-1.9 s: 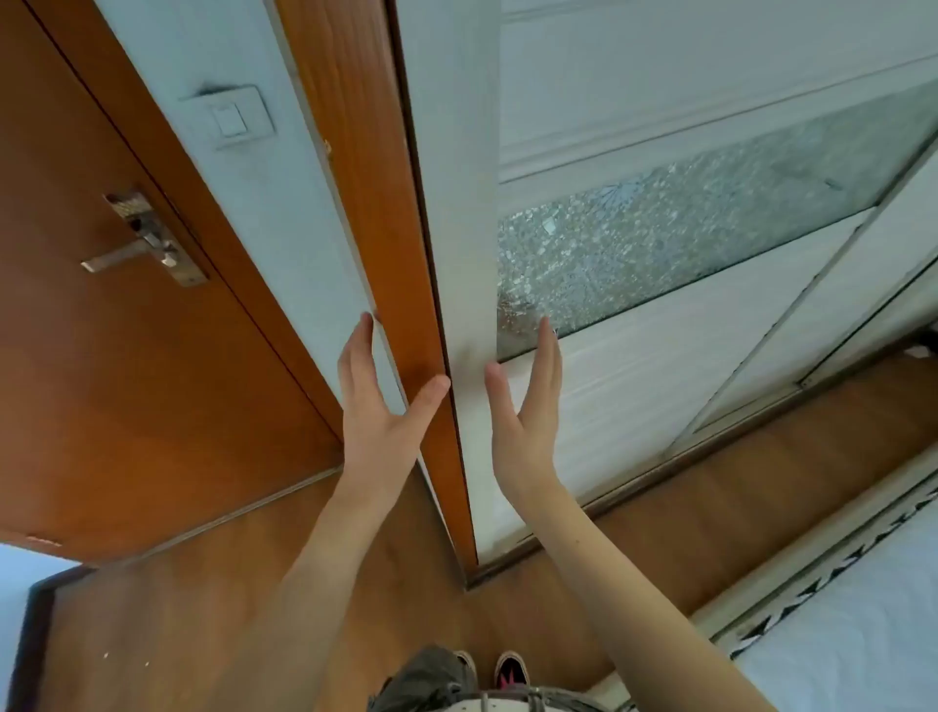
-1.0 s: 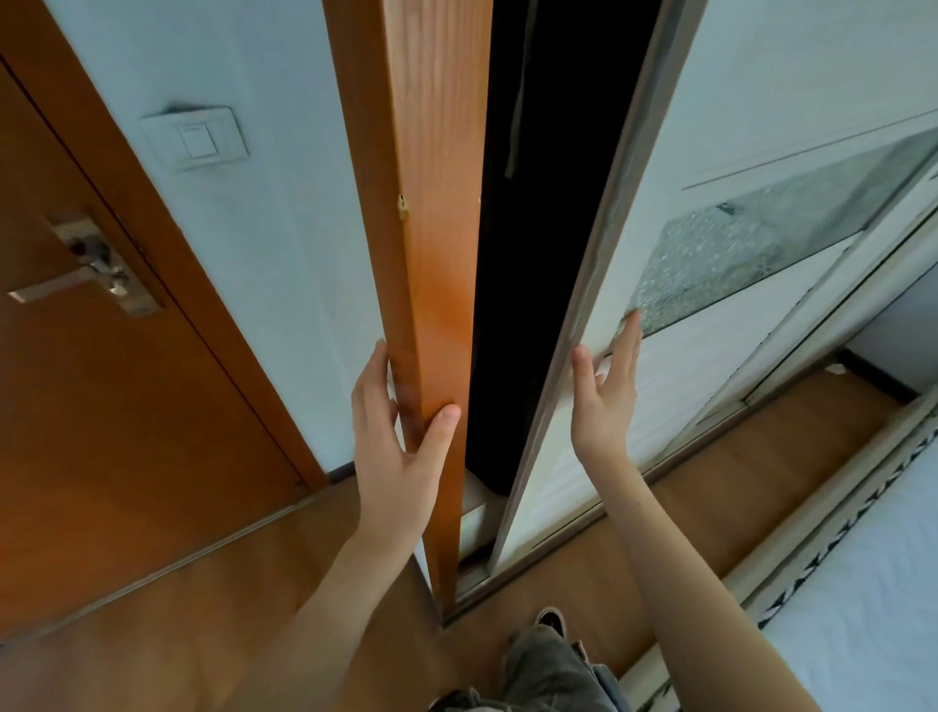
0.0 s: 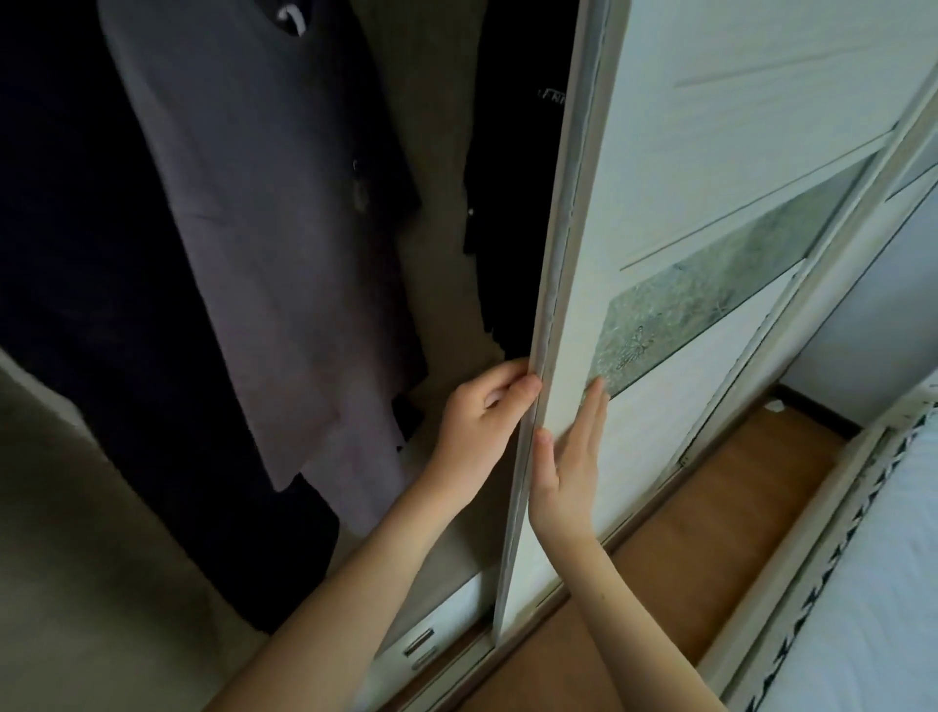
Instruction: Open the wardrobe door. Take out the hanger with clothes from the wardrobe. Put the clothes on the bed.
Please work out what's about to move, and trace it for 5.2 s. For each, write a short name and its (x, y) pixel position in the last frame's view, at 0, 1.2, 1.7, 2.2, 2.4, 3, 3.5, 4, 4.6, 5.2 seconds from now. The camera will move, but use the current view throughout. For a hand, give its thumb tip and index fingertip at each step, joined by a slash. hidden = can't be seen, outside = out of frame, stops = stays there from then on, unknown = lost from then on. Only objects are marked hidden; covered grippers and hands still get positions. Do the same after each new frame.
white sliding wardrobe door: (703, 294) (738, 314) stops
dark trousers on purple hanger: (117, 367) (117, 367) (117, 367) (98, 213) (157, 204) (152, 156) (251, 412) (302, 600) outside hidden
grey-purple T-shirt on blue hanger: (278, 250) (278, 250) (278, 250) (299, 212) (327, 227) (378, 203) (445, 346) (475, 519) outside hidden
left hand: (532, 379)/(551, 368) (576, 286)/(586, 273) outside outside outside outside (136, 177)/(136, 174) (233, 452)/(236, 487) outside unknown
right hand: (544, 422)/(595, 383) (610, 365)/(632, 321) outside outside outside outside (389, 142)/(358, 129) (454, 391)/(418, 403) unknown

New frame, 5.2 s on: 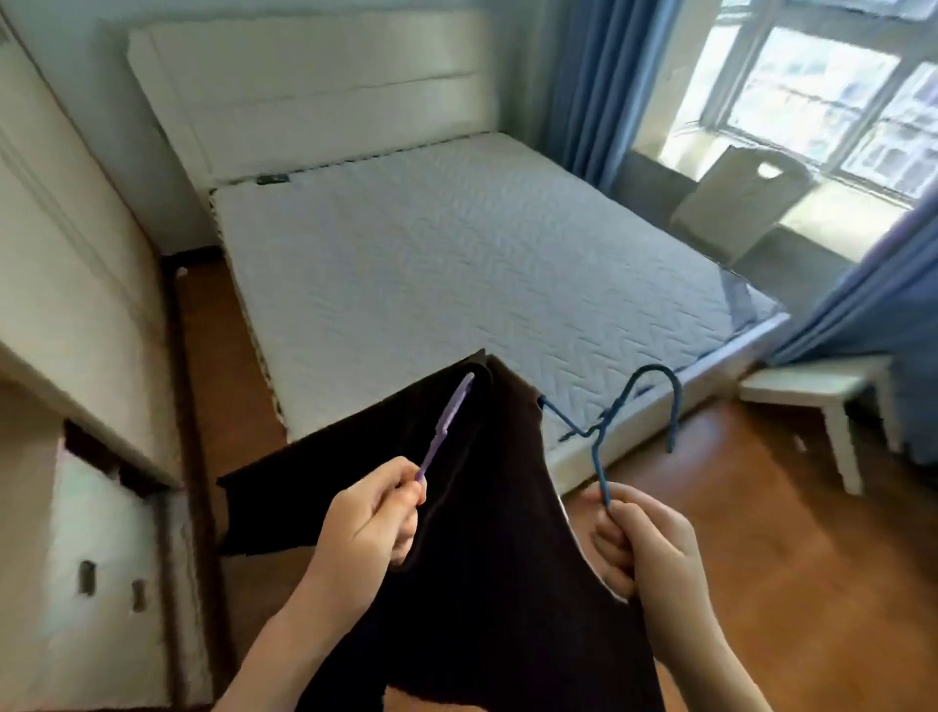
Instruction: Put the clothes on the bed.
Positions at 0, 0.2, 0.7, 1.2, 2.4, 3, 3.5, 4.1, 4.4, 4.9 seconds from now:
dark trousers on purple hanger: (330, 477) (445, 506) (741, 461) (853, 361) (747, 194) (618, 274) (602, 287) (659, 290) stops
grey-purple T-shirt on blue hanger: (528, 573) (654, 594) (855, 547) outside (827, 255) (703, 279) (684, 296) (776, 266) (823, 295) (842, 322)
left hand: (411, 478)/(419, 512) (594, 473)/(604, 504) (815, 370)/(809, 386) outside/(931, 295) (741, 125)/(747, 129) (603, 231)/(606, 234) (596, 250)/(593, 251) (732, 206)/(738, 204) (778, 279)/(787, 273) (843, 358)/(852, 344)
right hand: (607, 513)/(579, 514) (810, 562)/(778, 556) outside outside (872, 163)/(866, 157) (666, 229)/(662, 226) (640, 247)/(637, 246) (824, 180)/(821, 183) (895, 211)/(900, 204) (906, 227)/(900, 226)

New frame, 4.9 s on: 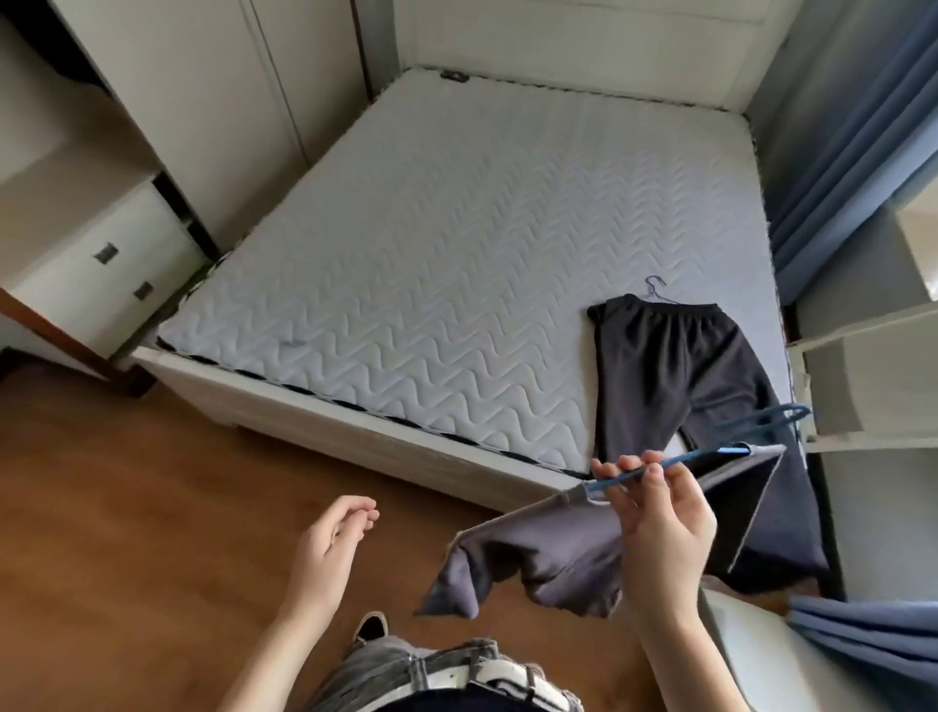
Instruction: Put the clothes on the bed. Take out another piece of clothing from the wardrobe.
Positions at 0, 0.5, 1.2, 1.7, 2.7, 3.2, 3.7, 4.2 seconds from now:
grey-purple T-shirt on blue hanger: (572, 543) (419, 519) (464, 364) (476, 392) (499, 377) (493, 364) stops
left hand: (363, 514)/(380, 509) (242, 431)/(260, 429) (374, 269)/(384, 265) (405, 286)/(406, 279) (404, 288)/(408, 277) (401, 274)/(404, 278) (284, 275)/(295, 289) (100, 547)/(123, 534)
right hand: (657, 464)/(645, 452) (463, 432)/(453, 425) (496, 245)/(493, 243) (486, 282)/(495, 277) (497, 263)/(502, 267) (487, 243)/(484, 246) (397, 281)/(386, 281) (205, 349)/(197, 360)

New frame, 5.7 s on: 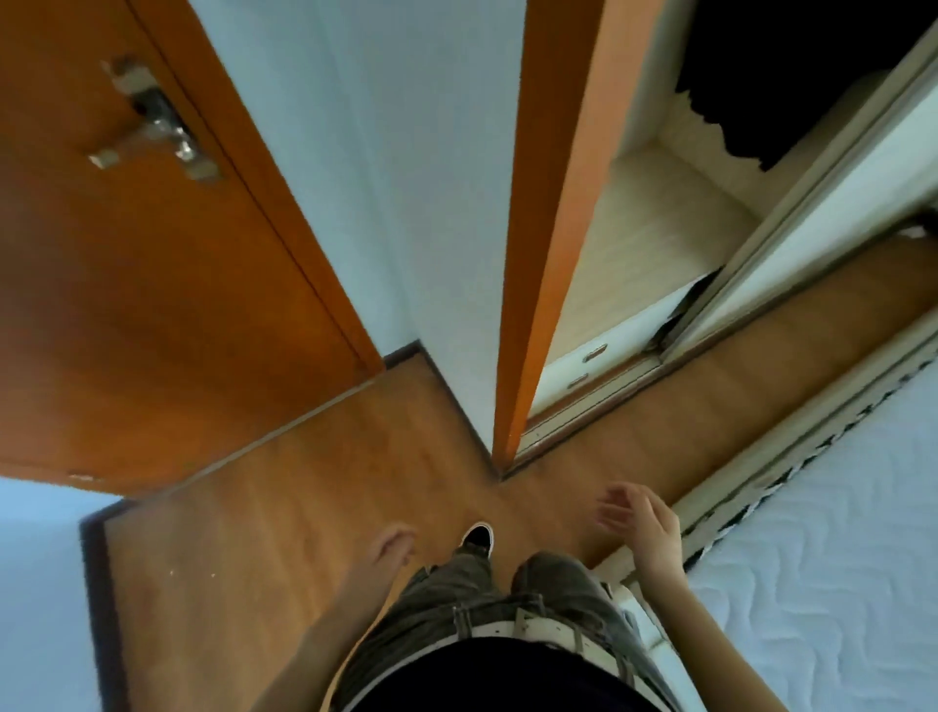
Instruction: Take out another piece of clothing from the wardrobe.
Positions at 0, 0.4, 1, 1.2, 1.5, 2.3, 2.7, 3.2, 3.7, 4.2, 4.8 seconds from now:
black Li-Ning T-shirt on blue hanger: (784, 66) (784, 66) (784, 66) (784, 66) (784, 66) outside outside outside outside (604, 126) (619, 229)
left hand: (409, 538)/(425, 543) (611, 419)/(622, 431) (716, 255)/(728, 260) (738, 158)/(751, 159) outside outside outside outside outside outside outside/(901, 5)
right hand: (630, 487)/(604, 491) (760, 525)/(732, 517) (900, 249)/(875, 251) (931, 93)/(904, 94) outside outside outside outside outside outside outside

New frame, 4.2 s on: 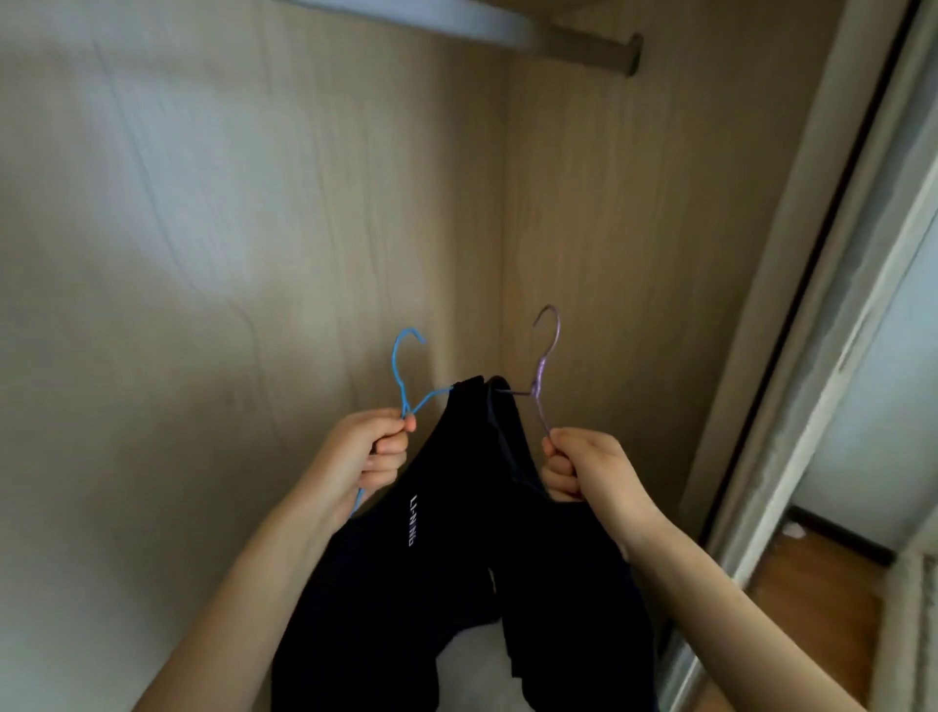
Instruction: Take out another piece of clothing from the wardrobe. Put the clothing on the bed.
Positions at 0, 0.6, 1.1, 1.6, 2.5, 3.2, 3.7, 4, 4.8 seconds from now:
black Li-Ning T-shirt on blue hanger: (388, 587) outside outside hidden hidden hidden hidden hidden hidden
left hand: (398, 427)/(409, 429) outside unknown
right hand: (551, 441)/(556, 456) outside unknown

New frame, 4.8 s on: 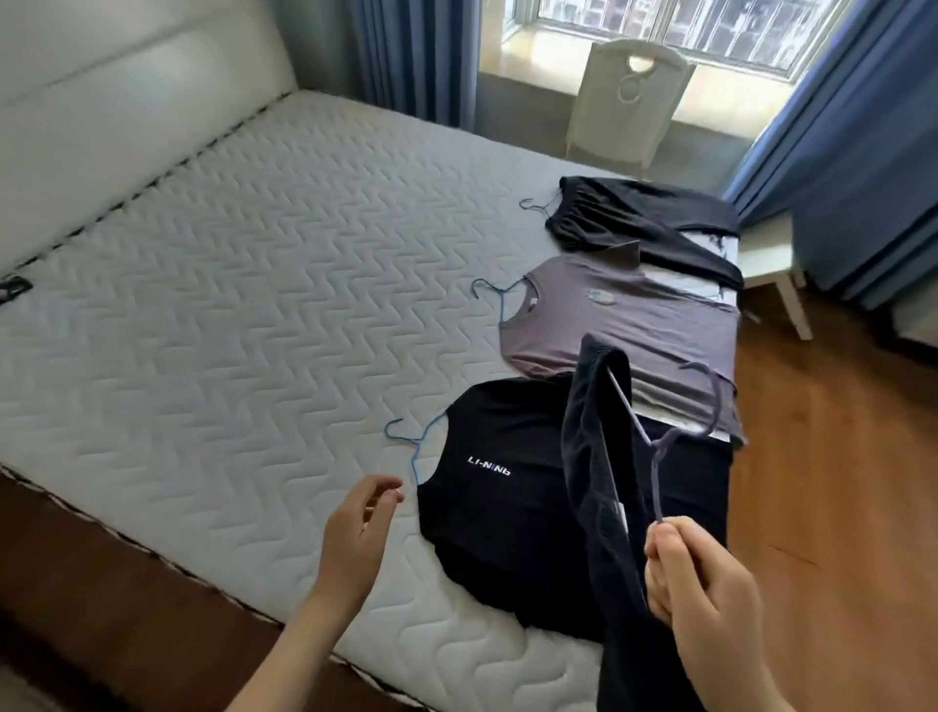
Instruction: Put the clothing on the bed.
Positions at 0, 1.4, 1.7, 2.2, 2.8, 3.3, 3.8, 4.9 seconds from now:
black shorts on purple hanger: (623, 558) outside outside outside outside outside (210, 442) (286, 395)
left hand: (395, 494)/(410, 492) outside outside outside outside (70, 346)/(99, 338) (214, 348)/(229, 338) (219, 349)/(232, 338)
right hand: (663, 526)/(650, 566) (26, 498)/(29, 535) outside outside outside outside (250, 380)/(242, 378) (307, 322)/(305, 328)

